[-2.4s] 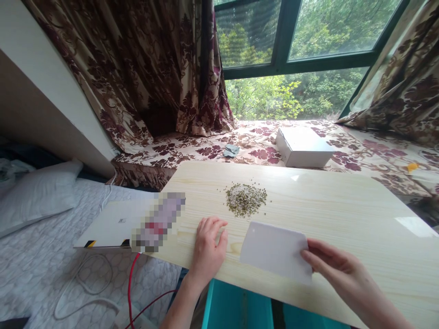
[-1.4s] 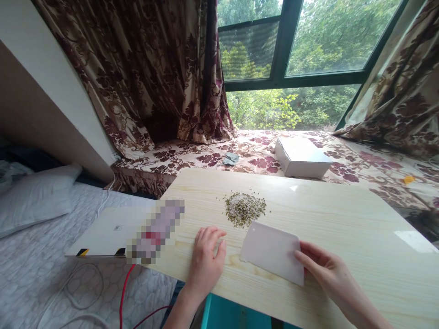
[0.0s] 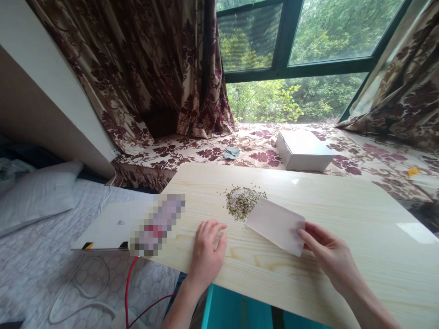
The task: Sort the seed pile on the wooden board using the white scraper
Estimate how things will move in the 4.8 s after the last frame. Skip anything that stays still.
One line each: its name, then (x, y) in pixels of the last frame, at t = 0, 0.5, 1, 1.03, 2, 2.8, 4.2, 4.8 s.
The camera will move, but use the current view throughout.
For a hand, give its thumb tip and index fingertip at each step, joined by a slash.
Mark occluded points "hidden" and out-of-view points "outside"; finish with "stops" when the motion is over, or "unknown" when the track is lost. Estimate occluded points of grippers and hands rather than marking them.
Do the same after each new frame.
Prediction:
white plastic scraper: (276, 226) (268, 230) (262, 284) (262, 282) (298, 210) (295, 208) (293, 234) (308, 301)
right hand: (296, 228)/(293, 221) (287, 228)/(281, 224) (282, 268)/(271, 261) (284, 267)/(273, 260) (320, 213)/(320, 208) (317, 207)/(314, 201) (309, 222)/(300, 222) (328, 274)/(312, 272)

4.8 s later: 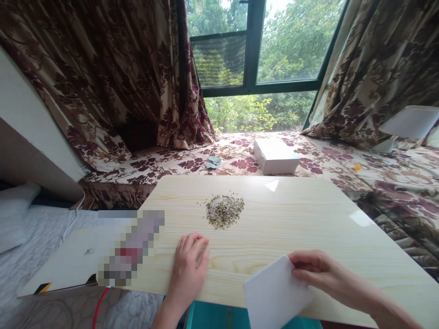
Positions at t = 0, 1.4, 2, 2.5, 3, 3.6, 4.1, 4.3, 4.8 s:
white plastic scraper: (276, 294) (260, 212) (255, 211) (254, 211) (252, 213) (241, 212) (247, 230) (256, 254) (267, 305)
right hand: (289, 265)/(280, 266) (274, 209)/(272, 204) (269, 206)/(267, 204) (266, 206)/(263, 204) (264, 206)/(261, 205) (254, 204)/(251, 204) (256, 213)/(251, 215) (264, 231)/(260, 233) (281, 280)/(270, 279)

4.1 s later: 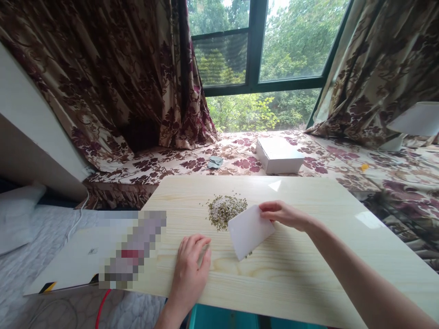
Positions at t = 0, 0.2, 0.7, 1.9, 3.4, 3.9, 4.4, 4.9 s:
white plastic scraper: (250, 231) (260, 257) (273, 311) (259, 216) (259, 227) (256, 227) stops
right hand: (259, 214)/(255, 216) (269, 233)/(264, 235) (287, 284)/(275, 283) (275, 212)/(272, 208) (274, 220)/(270, 219) (271, 220)/(267, 219) stops

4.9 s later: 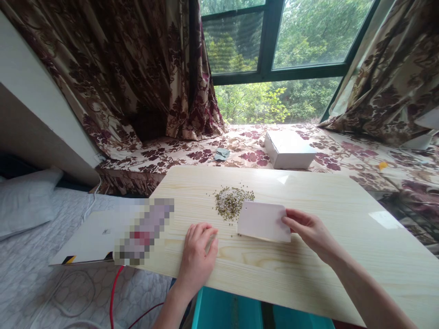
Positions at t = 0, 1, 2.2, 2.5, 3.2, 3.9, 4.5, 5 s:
white plastic scraper: (264, 221) (237, 230) (269, 213) (266, 213) (264, 216) (259, 216) (257, 214) (250, 211)
left hand: (213, 238)/(219, 232) (205, 231)/(212, 226) (209, 232)/(216, 227) stops
right hand: (282, 216)/(276, 213) (249, 214)/(245, 215) (287, 209)/(281, 207) (283, 210)/(279, 207) (281, 210)/(276, 209) (275, 211)/(271, 209) (273, 209)/(270, 208) (265, 207)/(261, 205)

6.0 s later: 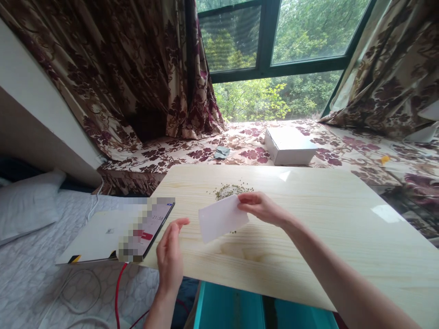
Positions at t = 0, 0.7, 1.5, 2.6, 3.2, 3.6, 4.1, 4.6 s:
white plastic scraper: (222, 218) (216, 237) (272, 241) (265, 210) (260, 213) (265, 214) (263, 215) (261, 215)
left hand: (175, 225)/(186, 220) (166, 227)/(176, 224) (209, 220)/(210, 217) (212, 225)/(215, 221) stops
right hand: (238, 207)/(235, 206) (229, 218)/(224, 217) (286, 226)/(279, 226) (284, 207)/(280, 203) (277, 207)/(272, 204) (282, 208)/(278, 206) (281, 210)/(276, 208) (279, 209)/(273, 208)

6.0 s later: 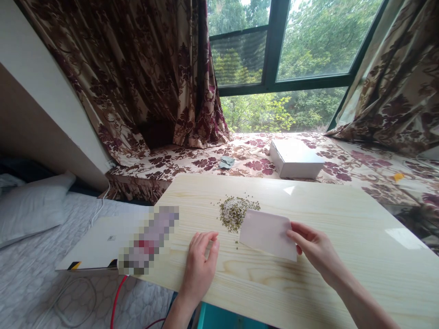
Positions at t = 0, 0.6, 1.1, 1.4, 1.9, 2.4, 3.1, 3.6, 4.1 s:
white plastic scraper: (268, 234) (266, 230) (261, 230) (252, 228) (256, 254) (288, 260) (279, 221) (281, 223) (284, 224)
right hand: (287, 228)/(282, 226) (285, 226)/(279, 223) (279, 225)/(273, 222) (268, 223)/(262, 220) (269, 234)/(263, 236) (307, 241)/(300, 242) (299, 218)/(293, 213) (300, 220)/(295, 216) (304, 222)/(299, 217)

